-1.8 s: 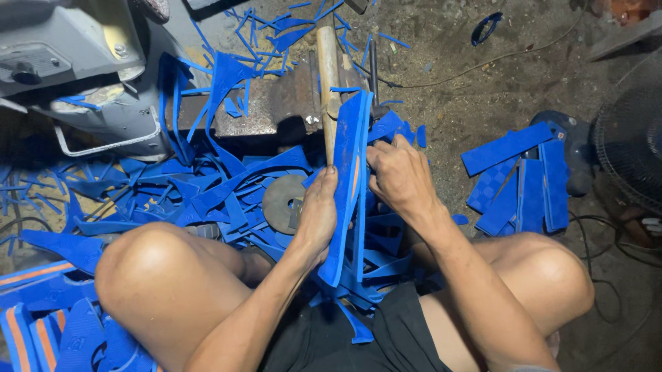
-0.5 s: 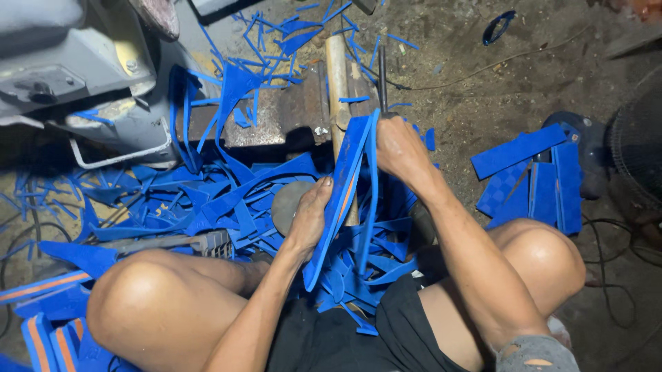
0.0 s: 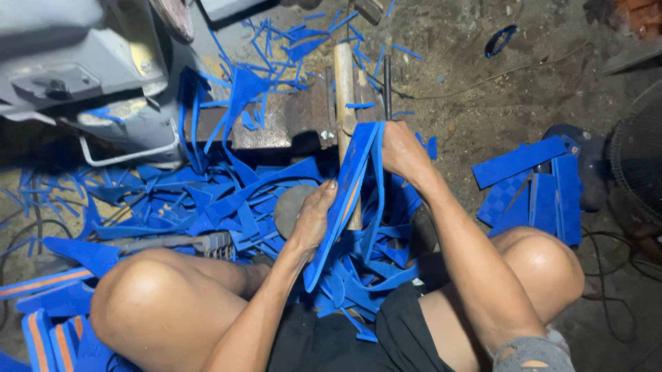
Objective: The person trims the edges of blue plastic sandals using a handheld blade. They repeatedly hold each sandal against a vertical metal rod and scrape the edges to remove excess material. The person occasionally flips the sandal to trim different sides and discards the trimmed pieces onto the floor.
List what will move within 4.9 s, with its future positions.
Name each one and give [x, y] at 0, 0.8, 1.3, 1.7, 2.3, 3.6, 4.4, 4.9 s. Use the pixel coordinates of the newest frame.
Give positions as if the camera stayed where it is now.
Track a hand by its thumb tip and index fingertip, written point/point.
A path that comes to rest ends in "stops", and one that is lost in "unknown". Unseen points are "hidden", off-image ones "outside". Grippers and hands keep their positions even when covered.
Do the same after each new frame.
blue foam sandal piece with orange stripe: [344, 198] [343, 201] [336, 216] [341, 115] [326, 142] [337, 153] [360, 166] [367, 185]
blue-handled utility knife: hidden [409, 144] [456, 152] [450, 176] [370, 217] hidden hidden hidden
left hand: [333, 184]/[348, 194] [339, 192]/[361, 219] [337, 211]/[367, 237] [336, 149]/[352, 153] [284, 120]/[313, 112] [301, 134]/[314, 131] [339, 146]/[357, 143] [351, 172]/[371, 171]
right hand: [365, 141]/[368, 139] [401, 157]/[396, 149] [437, 146]/[420, 128] [452, 138]/[445, 141] [370, 209]/[365, 183] [376, 216]/[374, 206] [377, 198]/[384, 191] [378, 188]/[384, 184]

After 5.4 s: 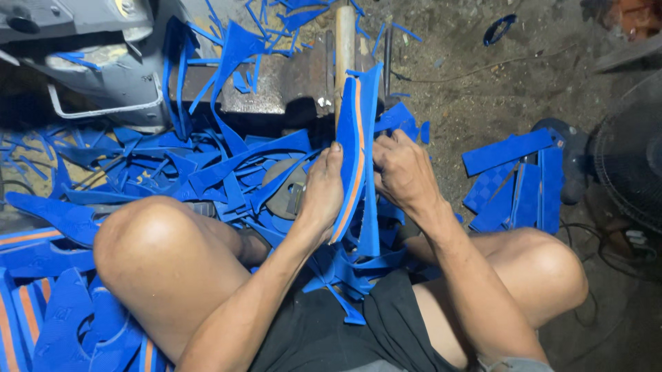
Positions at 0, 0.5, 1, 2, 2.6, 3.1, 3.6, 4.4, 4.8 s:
blue foam sandal piece with orange stripe: [351, 160] [348, 161] [347, 162] [335, 149] [347, 123] [347, 126] [350, 128] stops
blue-handled utility knife: hidden hidden hidden hidden [414, 116] [413, 146] [406, 141] [382, 114] [379, 119]
left hand: [334, 147]/[350, 160] [330, 153]/[338, 156] [328, 152]/[337, 157] [320, 142]/[328, 151] [346, 145]/[341, 119] [325, 143]/[335, 161] [322, 144]/[339, 158] [327, 150]/[340, 159] [326, 153]/[340, 163]
right hand: [366, 167]/[372, 159] [362, 141]/[364, 135] [365, 110]/[367, 108] [352, 93]/[358, 88] [388, 114]/[383, 108] [388, 152]/[411, 144] [402, 144]/[410, 136] [372, 121]/[375, 117] [372, 120]/[375, 117]

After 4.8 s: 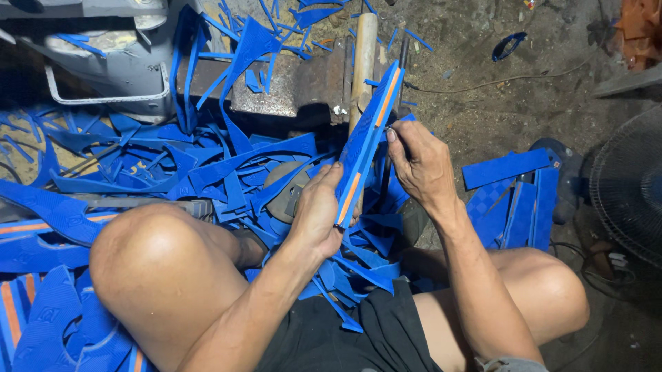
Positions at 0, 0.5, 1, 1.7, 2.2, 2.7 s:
blue foam sandal piece with orange stripe: [368, 145] [367, 146] [366, 145] [371, 141] [378, 132] [400, 135]
blue-handled utility knife: [396, 134] hidden hidden [387, 196] [382, 213] [396, 231]
left hand: [339, 163]/[352, 175] [334, 165]/[349, 174] [334, 161]/[348, 168] [334, 159]/[346, 169] [335, 154]/[350, 163] [341, 152]/[355, 161]
right hand: [389, 135]/[392, 131] [385, 137]/[390, 139] [379, 137]/[378, 138] [374, 146]/[358, 148] [367, 166]/[355, 172] [371, 185]/[370, 206]

